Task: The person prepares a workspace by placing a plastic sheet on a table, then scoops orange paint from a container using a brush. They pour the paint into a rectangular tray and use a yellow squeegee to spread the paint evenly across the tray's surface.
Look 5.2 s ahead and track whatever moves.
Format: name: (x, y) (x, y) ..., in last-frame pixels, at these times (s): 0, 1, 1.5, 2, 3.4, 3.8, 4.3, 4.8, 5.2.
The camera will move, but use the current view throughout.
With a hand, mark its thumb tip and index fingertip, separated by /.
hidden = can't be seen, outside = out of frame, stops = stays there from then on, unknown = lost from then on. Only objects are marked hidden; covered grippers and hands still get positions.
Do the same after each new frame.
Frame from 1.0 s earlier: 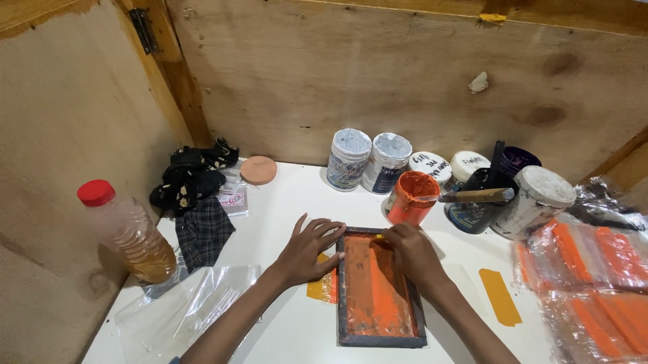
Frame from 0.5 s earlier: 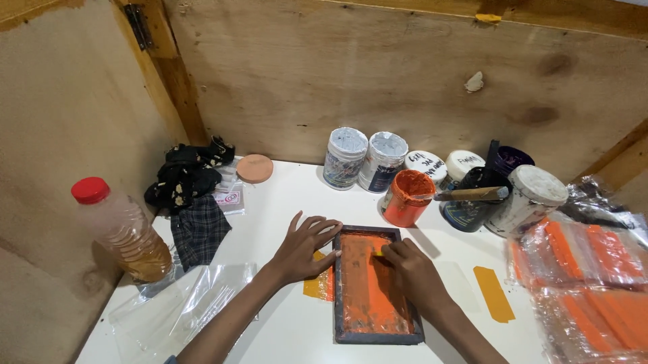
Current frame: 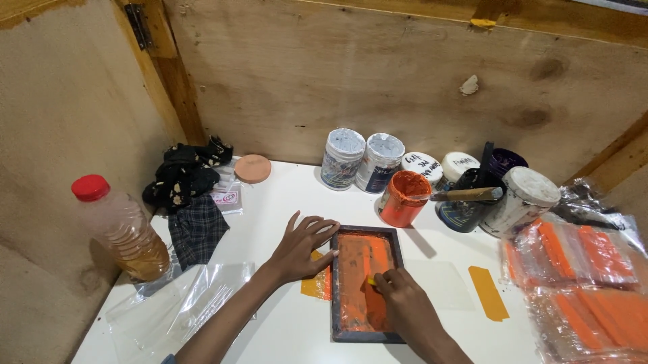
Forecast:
yellow squeegee: (373, 282) (388, 235) (384, 237) (376, 238) (371, 304) (379, 294) (392, 251) stops
left hand: (337, 254)/(340, 226) (335, 256)/(339, 229) (335, 256)/(339, 230) (336, 256)/(338, 230) (336, 254)/(339, 226) (336, 254)/(339, 226) (321, 240)/(319, 240) (324, 252)/(318, 245) (324, 258)/(319, 253)
right hand: (394, 300)/(377, 282) (389, 240)/(391, 234) (385, 243)/(386, 239) (375, 241)/(376, 240) (389, 318)/(374, 301) (396, 294)/(384, 282) (403, 246)/(401, 233) (401, 251)/(401, 237) (396, 259)/(399, 232)

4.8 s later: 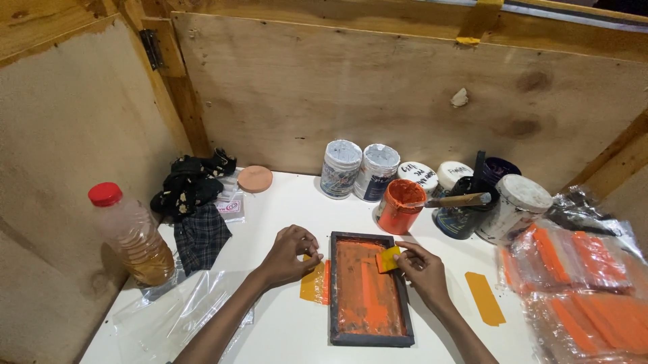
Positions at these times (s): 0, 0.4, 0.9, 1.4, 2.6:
left hand: (321, 257)/(316, 251) (321, 263)/(316, 258) (320, 265)/(315, 270) (322, 264)/(319, 252) (318, 265)/(314, 269)
right hand: (396, 256)/(396, 243) (392, 264)/(394, 238) (390, 274)/(388, 253) (398, 264)/(399, 251) (392, 273)/(394, 270)

